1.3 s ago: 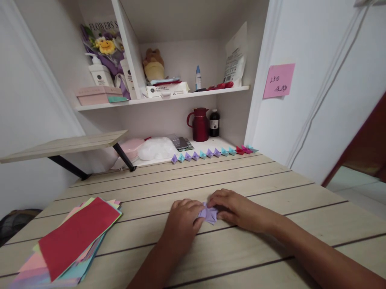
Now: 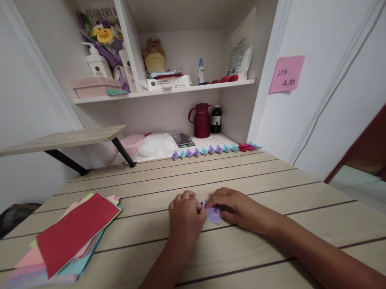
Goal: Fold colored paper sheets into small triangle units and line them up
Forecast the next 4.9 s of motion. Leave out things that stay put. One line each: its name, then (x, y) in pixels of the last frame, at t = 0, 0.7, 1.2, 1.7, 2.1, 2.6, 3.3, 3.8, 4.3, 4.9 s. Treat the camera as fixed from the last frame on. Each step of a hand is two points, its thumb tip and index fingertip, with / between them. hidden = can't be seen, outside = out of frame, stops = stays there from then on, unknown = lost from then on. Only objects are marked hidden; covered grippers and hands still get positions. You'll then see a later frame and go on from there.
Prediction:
small purple folded paper: (212, 214) (211, 213) (214, 213) (214, 216) (216, 212) (214, 212) (218, 213) (212, 205) (210, 206) (214, 211)
left hand: (199, 209)/(201, 214) (213, 225)/(212, 213) (210, 218)/(215, 215) (211, 220)/(215, 221) (207, 217)/(214, 213) (204, 217)/(213, 215) (205, 222)/(217, 210) (196, 221)/(210, 207) (198, 222)/(208, 211) (196, 218)/(205, 209)
right hand: (224, 214)/(208, 212) (220, 212)/(208, 211) (221, 215)/(210, 213) (217, 214)/(217, 215) (214, 203)/(217, 207) (213, 203)/(218, 205) (215, 203)/(219, 205) (225, 190)/(218, 189) (215, 201)/(213, 209) (214, 204)/(210, 202)

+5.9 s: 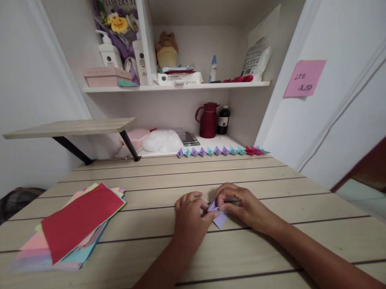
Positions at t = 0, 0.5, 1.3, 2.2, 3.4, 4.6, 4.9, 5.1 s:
small purple folded paper: (218, 215) (217, 209) (211, 196) (225, 206) (211, 210) (207, 209) (206, 210) (206, 212)
left hand: (214, 215)/(209, 210) (211, 209)/(213, 210) (221, 205)/(214, 198) (206, 206)/(214, 191) (201, 211)/(205, 217) (203, 205)/(201, 208) (201, 209)/(195, 207) (195, 210)/(191, 202)
right hand: (218, 206)/(221, 211) (220, 203)/(215, 196) (220, 196)/(224, 200) (229, 199)/(225, 206) (216, 219)/(211, 210) (209, 205)/(215, 209) (214, 207)/(210, 205) (213, 207)/(204, 207)

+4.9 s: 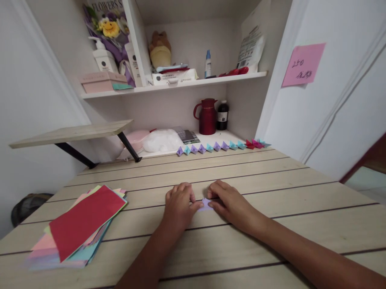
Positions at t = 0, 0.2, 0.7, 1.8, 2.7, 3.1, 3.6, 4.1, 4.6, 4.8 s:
small purple folded paper: (205, 206) (206, 208) (211, 208) (194, 208) (200, 201) (202, 201) (200, 197) (207, 195) (203, 212) (203, 213)
left hand: (200, 205)/(194, 204) (195, 206)/(191, 199) (193, 222)/(212, 202) (212, 241)/(202, 208) (192, 197)/(194, 202) (188, 192)/(190, 189) (202, 205)/(204, 195) (200, 198)/(201, 194) (198, 197)/(198, 197) (200, 197)/(197, 196)
right hand: (213, 203)/(209, 201) (212, 202)/(203, 203) (214, 212)/(204, 206) (206, 220)/(196, 200) (206, 215)/(197, 198) (209, 210)/(197, 195) (204, 197)/(201, 196) (209, 188)/(206, 195) (200, 199)/(201, 201) (199, 203)/(201, 201)

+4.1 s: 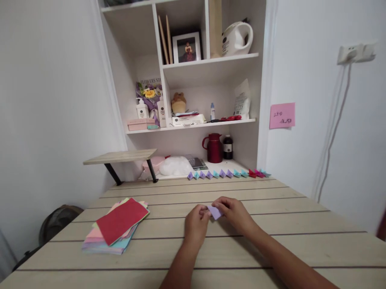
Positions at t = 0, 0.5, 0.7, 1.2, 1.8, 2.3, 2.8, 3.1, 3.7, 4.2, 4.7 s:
small purple folded paper: (214, 212) (210, 225) (211, 226) (213, 210) (215, 208) (216, 211) (206, 202) (215, 208) (217, 210) (214, 211) (214, 217)
left hand: (209, 214)/(209, 211) (207, 213)/(207, 213) (208, 213)/(206, 212) (202, 198)/(202, 198) (216, 211)/(213, 208) (213, 206)/(214, 211) (205, 200)/(203, 211) (211, 204)/(207, 217) (212, 206)/(209, 220) (211, 207)/(214, 206) (207, 206)/(213, 211)
right hand: (215, 205)/(213, 212) (208, 211)/(209, 215) (207, 216)/(209, 215) (216, 206)/(214, 202) (219, 202)/(217, 202) (218, 203)/(216, 203) (227, 189)/(216, 189) (218, 206)/(208, 202) (219, 211)/(207, 206) (214, 210)/(210, 205) (217, 211)/(212, 215)

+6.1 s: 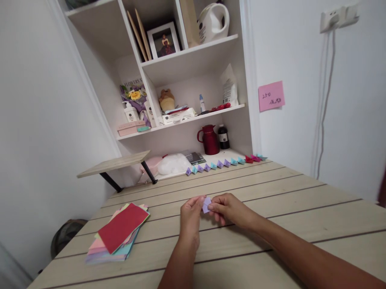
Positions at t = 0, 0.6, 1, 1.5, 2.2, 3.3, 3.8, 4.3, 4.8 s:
small purple folded paper: (207, 206) (209, 193) (205, 197) (210, 200) (215, 209) (215, 207) (213, 207) (215, 210) (213, 207)
left hand: (206, 199)/(206, 197) (193, 194)/(193, 191) (207, 198)/(207, 199) (209, 202)/(212, 203) (215, 208)/(216, 217) (211, 206)/(212, 209) (208, 205)/(210, 206) (212, 207)/(215, 208) (215, 216)/(216, 211)
right hand: (207, 206)/(212, 217) (210, 194)/(212, 205) (208, 200)/(212, 213) (212, 200)/(214, 203) (215, 207)/(217, 210) (217, 201)/(215, 203) (218, 202)/(216, 205) (218, 203)/(215, 207) (218, 209)/(214, 207)

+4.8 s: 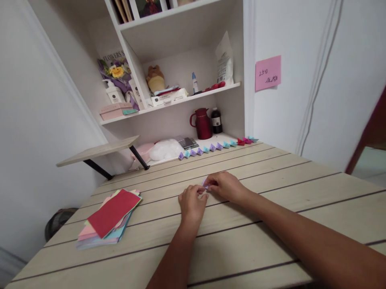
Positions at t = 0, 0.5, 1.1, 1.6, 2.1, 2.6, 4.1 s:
small purple folded paper: (204, 188) (206, 186) (206, 193) (204, 192) (202, 185) (208, 179) (205, 190)
left hand: (207, 196)/(207, 192) (199, 193)/(202, 190) (201, 192)/(198, 182) (205, 197)/(201, 193) (203, 189)/(203, 190) (199, 189)/(200, 173) (202, 187)/(204, 187)
right hand: (209, 189)/(205, 188) (211, 178)/(205, 170) (207, 185)/(208, 186) (209, 194)/(210, 191) (205, 190)/(207, 186) (209, 177)/(209, 173) (205, 187)/(205, 188)

